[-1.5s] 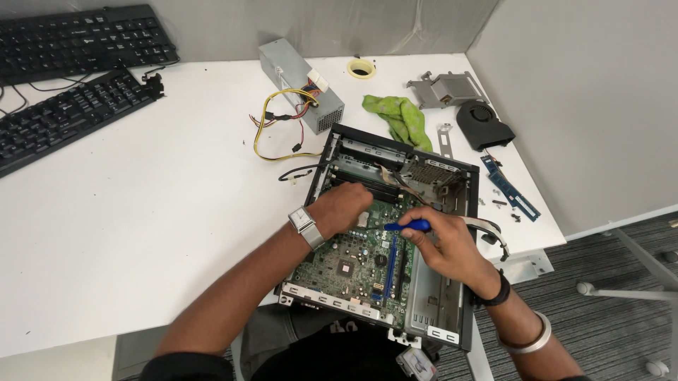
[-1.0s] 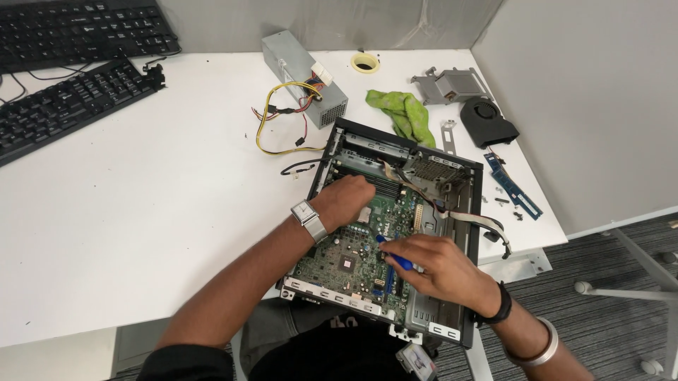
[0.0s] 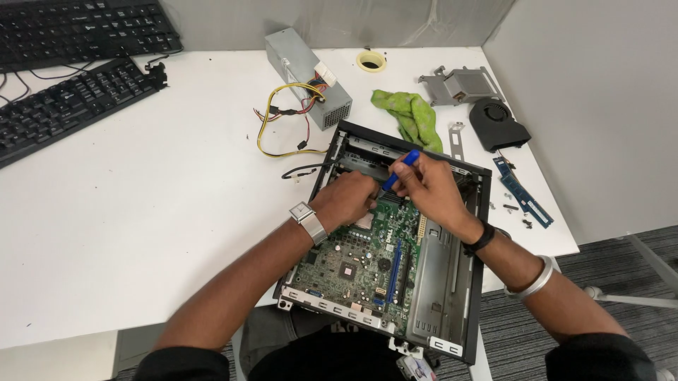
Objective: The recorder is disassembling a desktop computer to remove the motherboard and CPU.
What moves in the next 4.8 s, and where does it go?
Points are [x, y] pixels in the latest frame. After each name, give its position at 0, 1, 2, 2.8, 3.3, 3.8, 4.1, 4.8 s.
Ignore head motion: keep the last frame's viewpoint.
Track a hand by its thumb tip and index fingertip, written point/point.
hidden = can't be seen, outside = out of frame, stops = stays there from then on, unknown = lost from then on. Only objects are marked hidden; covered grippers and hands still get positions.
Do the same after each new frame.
blue-handled screwdriver: [396, 175] [384, 162] [411, 173] [516, 288] [530, 228] [494, 234] [506, 230] [506, 230]
square CPU chip: [364, 221] [364, 221] hidden [438, 274] [407, 253] [404, 254] [400, 247] [385, 224]
green cloth: [410, 115] [410, 115] [410, 115] [410, 115] [410, 115] [410, 115] [410, 115] [423, 104]
left hand: [373, 206]/[367, 204] [376, 193]/[364, 197] [362, 243]/[365, 239] [424, 277]/[431, 250] [410, 255]/[416, 242] [408, 257]/[413, 243] [404, 247]/[408, 236] [384, 223]/[389, 207]
right hand: [396, 166]/[393, 171] [379, 146]/[381, 171] [408, 145]/[401, 172] [449, 279]/[448, 262] [527, 238]/[523, 226] [493, 241]/[496, 228] [513, 201]/[518, 198] [437, 105]/[446, 103]

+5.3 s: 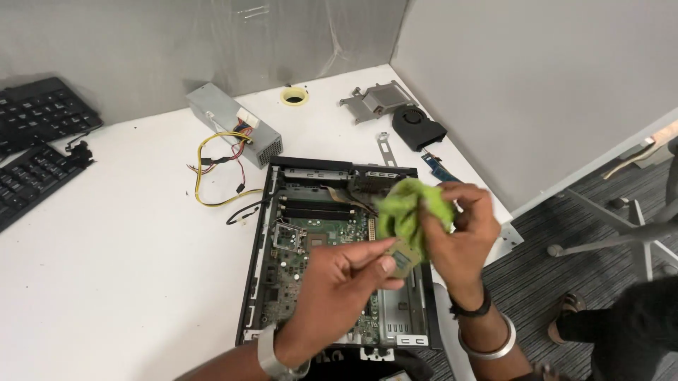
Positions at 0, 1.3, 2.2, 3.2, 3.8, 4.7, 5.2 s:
square CPU chip: [400, 259] [391, 328] [347, 353] [303, 310] [440, 179] [434, 183] [434, 183]
green cloth: [411, 215] [417, 357] [361, 347] hidden [512, 265] [491, 259] [480, 256]
left hand: [385, 257]/[397, 234] [394, 351]/[392, 302] [351, 377]/[350, 327] [294, 320]/[320, 283] [451, 165]/[446, 166] [437, 204]/[432, 201] [334, 357]/[328, 324]
right hand: [425, 217]/[438, 205] [399, 312]/[396, 305] outside/[369, 377] [639, 380]/outside [521, 231]/[520, 238] [504, 228]/[497, 233] [518, 238]/[508, 234]

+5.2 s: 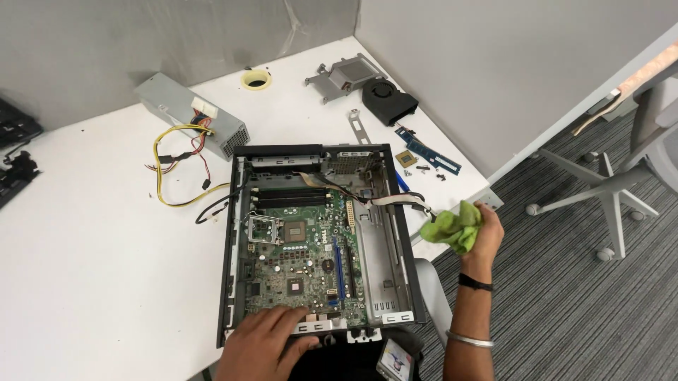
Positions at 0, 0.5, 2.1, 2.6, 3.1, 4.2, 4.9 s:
green cloth: [453, 228] [458, 240] [221, 206] [152, 241] [143, 240] [139, 251] [139, 251]
red-handled screwdriver: hidden hidden hidden [545, 231] [514, 221] [328, 187] [324, 202]
left hand: [314, 342]/[307, 309] [296, 335]/[286, 307] [230, 221]/[213, 179] [155, 263]/[119, 237] [182, 252]/[139, 226] [317, 226]/[311, 230] [318, 230]/[314, 234]
right hand: [489, 207]/[479, 204] [505, 202]/[490, 216] outside/[655, 339] [599, 241]/[580, 238] [555, 225]/[523, 215] [305, 195]/[304, 197] [309, 202]/[308, 193]

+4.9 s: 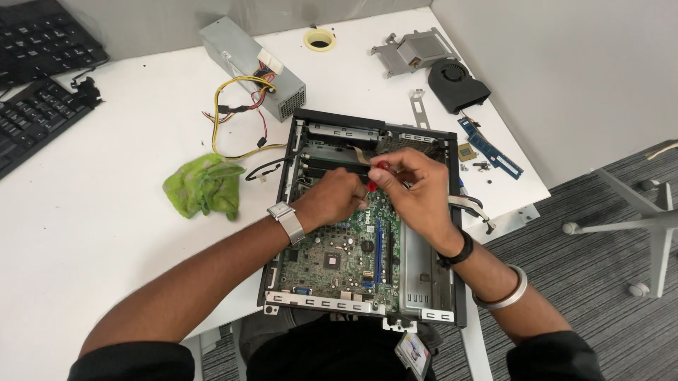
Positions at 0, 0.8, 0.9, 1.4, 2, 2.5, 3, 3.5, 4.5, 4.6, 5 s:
red-handled screwdriver: [377, 177] [369, 182] [371, 184] [367, 180] [371, 176] [370, 177] [329, 131] [330, 132] [324, 141] [324, 141] [325, 132]
left hand: [366, 204]/[360, 207] [385, 201]/[374, 185] [386, 205]/[382, 179] [385, 200]/[368, 177] [385, 196]/[382, 179] [383, 199]/[379, 179] [347, 138]/[344, 134] [343, 137]/[340, 137] [344, 144]/[342, 143] [344, 145]/[342, 144] [340, 136]/[341, 130]
right hand: [374, 172]/[373, 163] [373, 179]/[372, 168] [377, 175]/[372, 168] [374, 177]/[369, 168] [381, 171]/[375, 164] [378, 174]/[374, 167] [362, 191]/[369, 187] [353, 211]/[367, 212] [481, 182]/[482, 174] [481, 182]/[480, 173] [526, 141]/[518, 141]

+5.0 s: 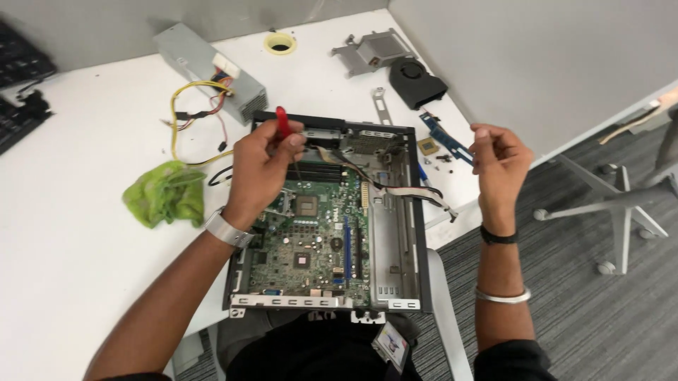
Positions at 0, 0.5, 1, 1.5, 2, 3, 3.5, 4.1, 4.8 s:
red-handled screwdriver: [286, 132] [295, 153] [295, 145] [295, 150] [290, 158] [294, 160] [289, 160] [285, 160] [238, 152]
left hand: [298, 135]/[300, 130] [300, 155]/[308, 148] [293, 159]/[302, 157] [295, 161]/[303, 160] [299, 172]/[298, 161] [312, 177]/[297, 164] [308, 175]/[288, 161] [302, 170]/[291, 159] [257, 143]/[252, 149]
right hand: [480, 130]/[473, 130] [293, 140]/[291, 119] [291, 148]/[292, 137] [290, 152]/[292, 144] [288, 159]/[283, 147] [294, 157]/[296, 147] [291, 163]/[284, 148] [287, 161]/[282, 141] [300, 192]/[306, 191]

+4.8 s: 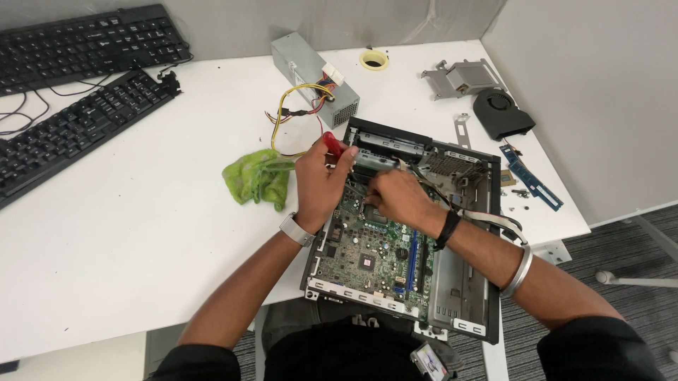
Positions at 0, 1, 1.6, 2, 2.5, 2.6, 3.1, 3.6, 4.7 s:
red-handled screwdriver: [336, 151] [380, 157] [385, 159] [386, 161] [386, 165] [390, 160] [361, 147] [347, 141] [358, 144]
left hand: [355, 147]/[348, 151] [384, 172]/[385, 162] [386, 177]/[387, 165] [387, 178]/[385, 168] [387, 179]/[385, 167] [390, 181]/[380, 171] [374, 156]/[374, 148] [362, 141]/[362, 136] [370, 150]/[368, 143]
right hand: [372, 200]/[377, 200] [379, 164]/[383, 154] [376, 163]/[385, 152] [384, 158]/[379, 143] [397, 157]/[383, 146] [389, 158]/[386, 146] [392, 153]/[391, 143] [370, 205]/[372, 201] [386, 172]/[382, 170]

